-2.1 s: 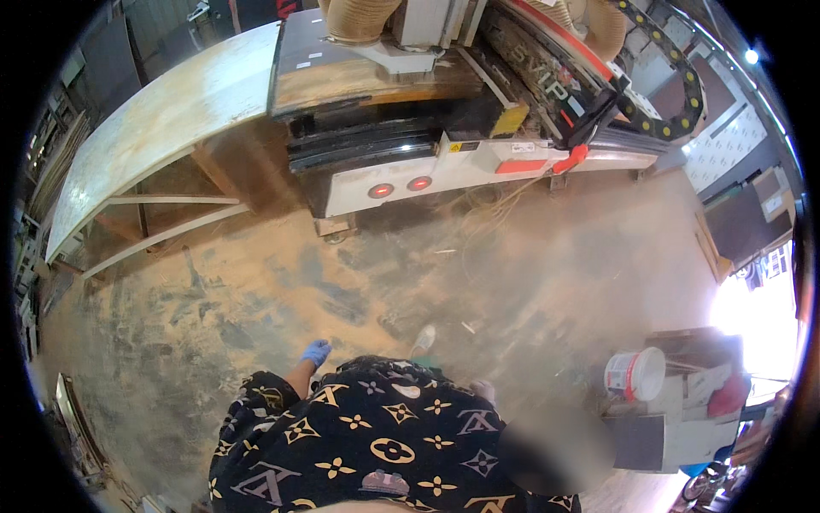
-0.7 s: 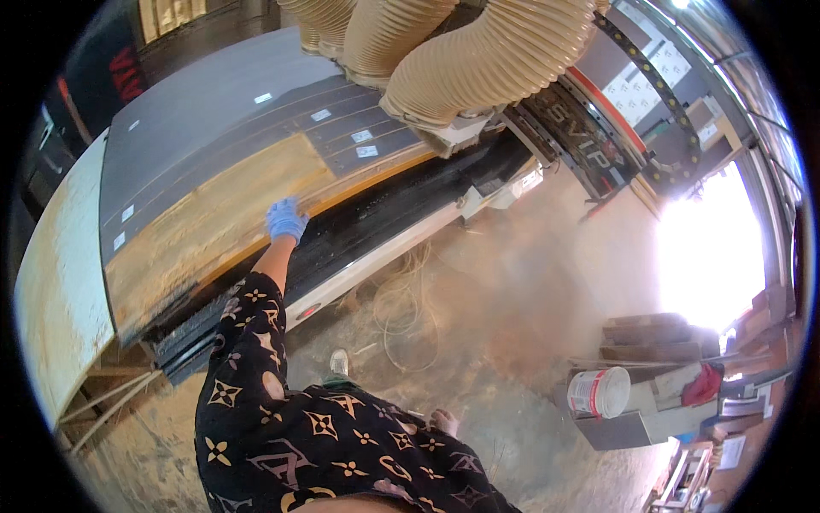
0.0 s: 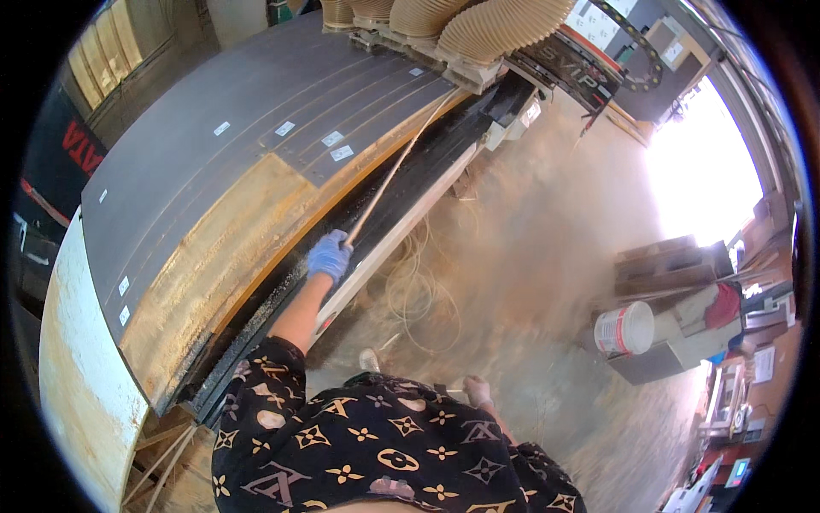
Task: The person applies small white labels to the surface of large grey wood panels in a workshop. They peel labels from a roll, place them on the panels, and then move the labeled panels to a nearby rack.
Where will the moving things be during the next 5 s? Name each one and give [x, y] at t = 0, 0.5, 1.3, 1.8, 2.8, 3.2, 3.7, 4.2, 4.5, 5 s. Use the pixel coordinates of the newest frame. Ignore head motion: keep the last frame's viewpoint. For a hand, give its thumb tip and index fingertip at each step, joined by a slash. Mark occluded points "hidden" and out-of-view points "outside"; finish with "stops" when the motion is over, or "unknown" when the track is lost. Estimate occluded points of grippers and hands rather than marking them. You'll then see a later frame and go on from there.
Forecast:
long thin wood offcut strip: [397, 167] [426, 191] [525, 382] [545, 442] stops
narrow grey plank with label near holes: [363, 119] [363, 119] [363, 119] [363, 119] [363, 119] [356, 83] [375, 81] [356, 75] [352, 70] [366, 86]
left hand: [347, 246]/[343, 237] [422, 290]/[415, 271] [360, 345]/[351, 333] [395, 338]/[382, 326] [291, 192]/[280, 180] [310, 177]/[296, 168] [319, 155]/[299, 161] [317, 159]/[304, 171] [316, 157]/[304, 163] [310, 149]/[300, 156]
right hand: [464, 379]/[464, 378] [418, 262]/[424, 257] [513, 424]/[514, 421] [591, 427]/[593, 431] [326, 161]/[321, 153] [303, 148]/[301, 146] [282, 128]/[279, 125] [308, 152]/[304, 151] [305, 142]/[302, 142] [291, 135]/[288, 135]

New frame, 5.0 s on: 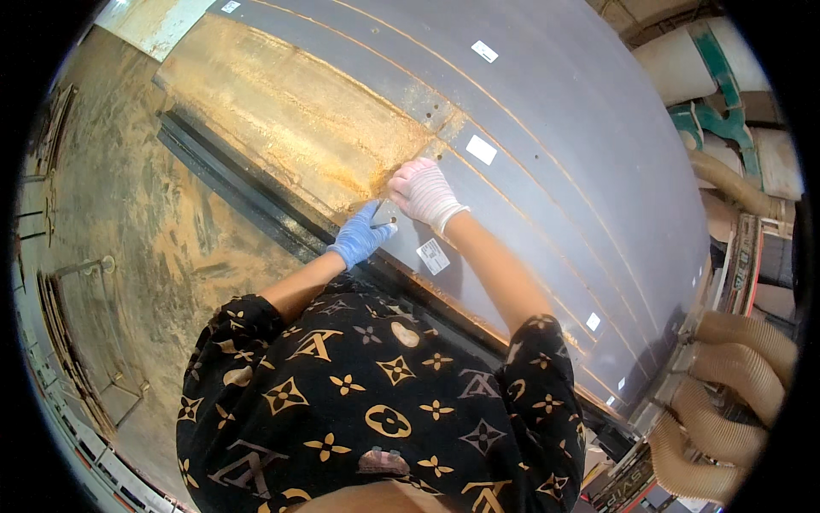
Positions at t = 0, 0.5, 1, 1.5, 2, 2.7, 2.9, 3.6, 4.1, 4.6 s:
narrow grey plank with label near holes: hidden hidden [447, 263] [454, 264] [465, 291] [487, 346] [356, 319] hidden hidden hidden
narrow grey plank with label near holes: [484, 303] [497, 294] [499, 285] [500, 275] [513, 304] [487, 326] [362, 317] hidden hidden hidden
narrow grey plank with label opposite holes: [525, 254] [525, 254] [529, 246] [527, 241] [508, 270] [463, 270] [367, 287] [154, 440] [101, 440] [105, 469]
left hand: [388, 225]/[381, 208] [392, 223]/[382, 197] [395, 206]/[393, 186] [394, 208]/[391, 188] [381, 185]/[388, 181] [214, 243]/[219, 182] [158, 320]/[142, 262] [198, 488]/[194, 474] [163, 477]/[163, 472] [139, 484]/[140, 479]
right hand: [395, 193]/[398, 186] [393, 200]/[398, 194] [409, 165]/[412, 154] [399, 180]/[408, 173] [419, 244]/[438, 199] [510, 306]/[489, 267] [454, 279]/[420, 237] [123, 396]/[127, 390] [89, 437]/[93, 435] [102, 472]/[102, 466]

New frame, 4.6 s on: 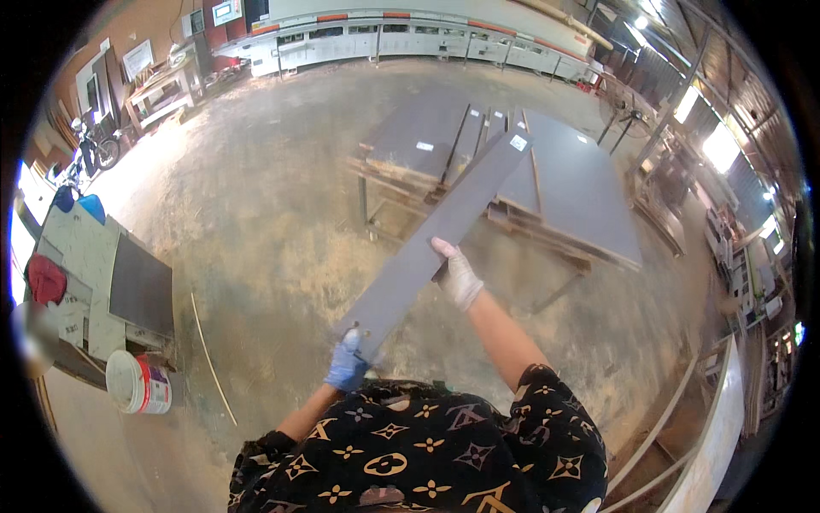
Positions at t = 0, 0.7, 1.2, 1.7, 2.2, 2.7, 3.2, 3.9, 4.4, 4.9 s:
narrow grey plank with label opposite holes: [429, 244] [472, 138] [478, 125] [488, 120] stops
left hand: [361, 332]/[361, 320] [455, 170]/[454, 181] [442, 177]/[440, 175] [428, 171]/[432, 169] [474, 190]/[480, 174] [470, 186]/[481, 171] [457, 178]/[472, 172] [439, 177]/[448, 169] [449, 170]/[458, 160] [418, 165]/[438, 159]
right hand: [437, 239]/[436, 231] [469, 151]/[482, 151] [453, 159]/[474, 150] [478, 171]/[487, 160] [436, 292]/[451, 293] [395, 346]/[407, 352] [411, 280]/[421, 288] [456, 194]/[462, 202] [462, 194]/[463, 202] [427, 248]/[424, 252]

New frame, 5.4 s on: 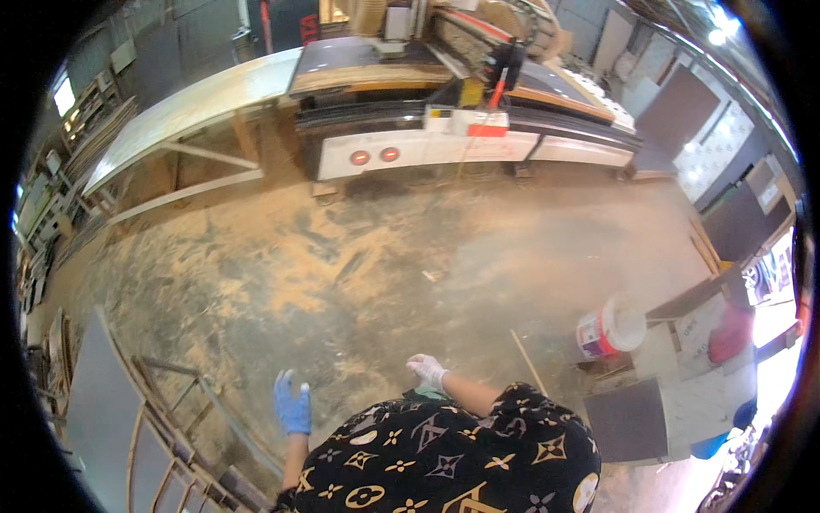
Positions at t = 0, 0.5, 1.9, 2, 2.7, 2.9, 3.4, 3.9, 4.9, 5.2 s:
shorter thin wood offcut strip: hidden hidden [563, 90] [563, 90] [557, 89] [553, 92] [548, 83] [530, 106] [545, 112] [548, 124]
small grey slat with label: hidden hidden [546, 94] [546, 94] [546, 94] [546, 94] [546, 94] [545, 96] [539, 95] [529, 94]
left hand: [303, 389]/[290, 374] [397, 316]/[391, 324] [521, 188]/[515, 193] [520, 186]/[514, 191] [517, 158]/[513, 161] [527, 177]/[524, 183] [545, 125]/[539, 123] [551, 143]/[548, 147] [561, 143]/[559, 146] [562, 151]/[560, 153]
right hand: [408, 365]/[408, 363] [501, 316]/[498, 315] [588, 174]/[587, 175] [585, 166]/[584, 167] [532, 98]/[530, 95] [525, 99]/[524, 98] [534, 95]/[533, 96] [528, 94]/[526, 94] [525, 89]/[521, 86] [536, 95]/[532, 90]

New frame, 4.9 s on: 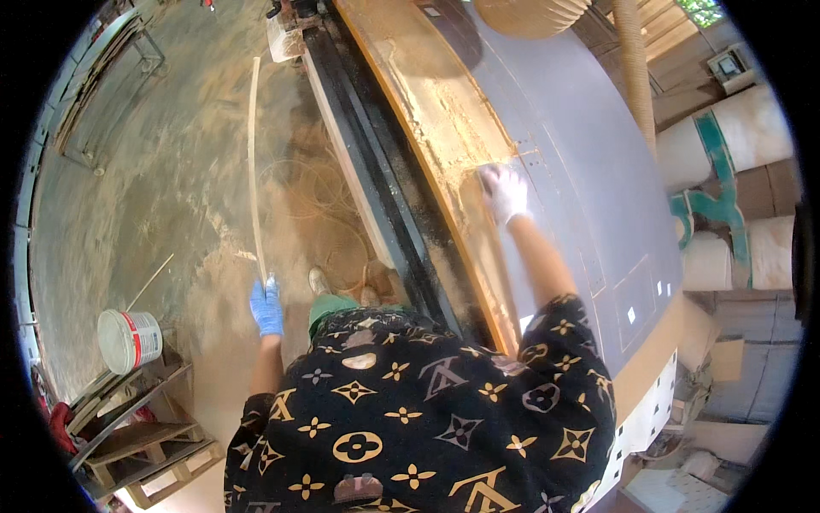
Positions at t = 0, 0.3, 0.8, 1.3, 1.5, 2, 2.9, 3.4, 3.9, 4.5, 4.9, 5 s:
shorter thin wood offcut strip: [252, 173] [239, 196] [148, 302] [109, 393] [93, 373] [87, 348] hidden hidden hidden hidden hidden hidden
small grey slat with label: [511, 256] [517, 236] [268, 163] [161, 253] [170, 233] [127, 175] [60, 165] [56, 150] hidden hidden hidden hidden
left hand: [271, 280]/[273, 279] [271, 291]/[272, 289] [217, 331]/[218, 329] [146, 386]/[149, 384] [126, 372]/[129, 370] [101, 353]/[108, 347] [62, 203]/[65, 202] [56, 150]/[61, 150] [53, 136]/[56, 136] [55, 137]/[57, 137] unknown
right hand: [491, 191]/[491, 176] [509, 249]/[516, 229] [330, 192]/[315, 148] [198, 259]/[188, 238] [204, 247]/[200, 224] [149, 188]/[150, 167] [69, 170]/[69, 158] [69, 142]/[72, 128] [66, 106]/[70, 94] unknown

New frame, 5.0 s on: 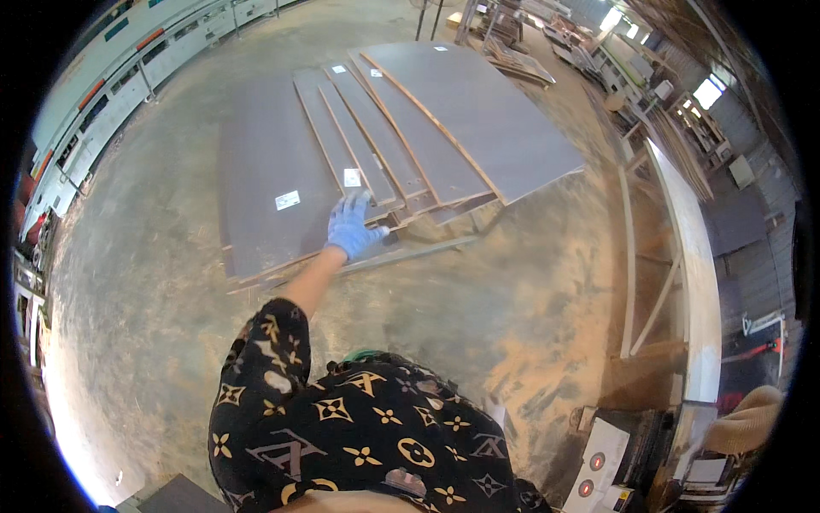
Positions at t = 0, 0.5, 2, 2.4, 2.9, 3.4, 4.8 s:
left hand: [382, 228]/[365, 193] [374, 159]/[371, 130] [466, 322]/[467, 320] [493, 327]/[494, 325] [486, 331]/[487, 330] [476, 342]/[475, 338] [480, 342]/[478, 338]
right hand: [483, 397]/[489, 395] [432, 423]/[433, 428] [414, 456]/[410, 457] [392, 440]/[382, 438] [395, 420]/[387, 419] [386, 440]/[381, 439] [396, 448]/[388, 449]

